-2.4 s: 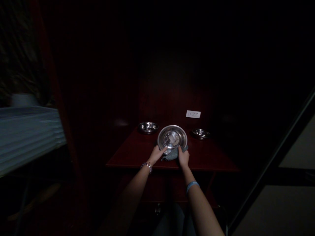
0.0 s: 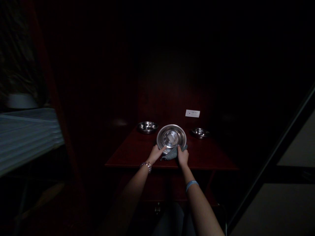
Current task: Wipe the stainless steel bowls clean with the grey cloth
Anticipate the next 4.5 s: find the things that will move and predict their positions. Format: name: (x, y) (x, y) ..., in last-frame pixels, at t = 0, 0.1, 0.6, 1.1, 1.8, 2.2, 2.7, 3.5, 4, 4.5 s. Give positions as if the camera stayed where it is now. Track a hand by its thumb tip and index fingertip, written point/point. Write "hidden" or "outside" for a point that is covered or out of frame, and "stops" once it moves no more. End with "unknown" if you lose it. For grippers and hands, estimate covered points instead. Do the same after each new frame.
stainless steel bowl: (171, 138) (171, 138) (171, 138) (171, 138) (171, 138) (171, 138) (172, 138) (173, 137) (170, 137) (164, 139)

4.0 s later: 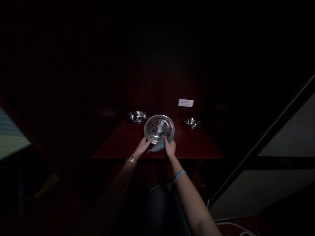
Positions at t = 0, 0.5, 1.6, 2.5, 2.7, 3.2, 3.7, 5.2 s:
stainless steel bowl: (159, 129) (153, 131) (157, 134) (158, 133) (157, 135) (157, 133) (157, 133) (154, 133)
grey cloth: (160, 144) (163, 142) (163, 146) (164, 145) (163, 146) (165, 145) (162, 144) (171, 137)
left hand: (153, 139)/(153, 136) (145, 137)/(144, 131) (147, 138)/(149, 136) (149, 138)/(149, 135) (148, 138)/(149, 135) (148, 139)/(150, 137) (148, 140)/(149, 139) (146, 139)/(146, 135)
right hand: (166, 138)/(164, 141) (170, 136)/(166, 140) (167, 138)/(166, 140) (167, 139)/(172, 137) (167, 139)/(169, 138) (166, 138)/(169, 136) (167, 137)/(166, 140) (175, 136)/(173, 135)

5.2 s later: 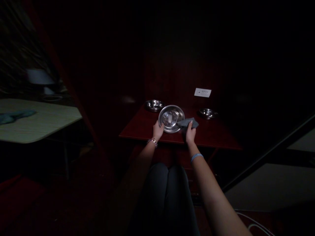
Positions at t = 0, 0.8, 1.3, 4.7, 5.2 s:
grey cloth: (188, 123) (173, 125) (177, 127) (181, 128) (178, 130)
right hand: (192, 122)/(189, 122) (172, 133)/(169, 125) (176, 129)/(175, 127) (188, 124)/(183, 127) (180, 126)/(180, 129)

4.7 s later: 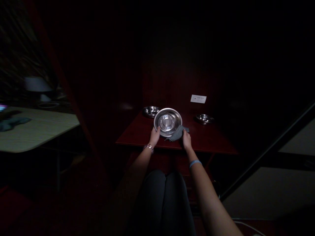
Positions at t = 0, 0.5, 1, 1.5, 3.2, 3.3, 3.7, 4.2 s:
grey cloth: (178, 134) (174, 136) (174, 136) (174, 136) (169, 136) stops
left hand: (160, 127)/(160, 124) (162, 127)/(163, 124) (166, 128)/(165, 124) (169, 133)/(168, 127) (160, 127)/(163, 127) (159, 127)/(162, 127) (164, 128)/(161, 123) (168, 131)/(165, 126)
right hand: (185, 129)/(180, 133) (177, 132)/(177, 135) (178, 132)/(177, 135) (178, 131)/(177, 133) (172, 128)/(174, 131) (172, 129)/(174, 133) (172, 130)/(174, 135) (174, 130)/(175, 132)

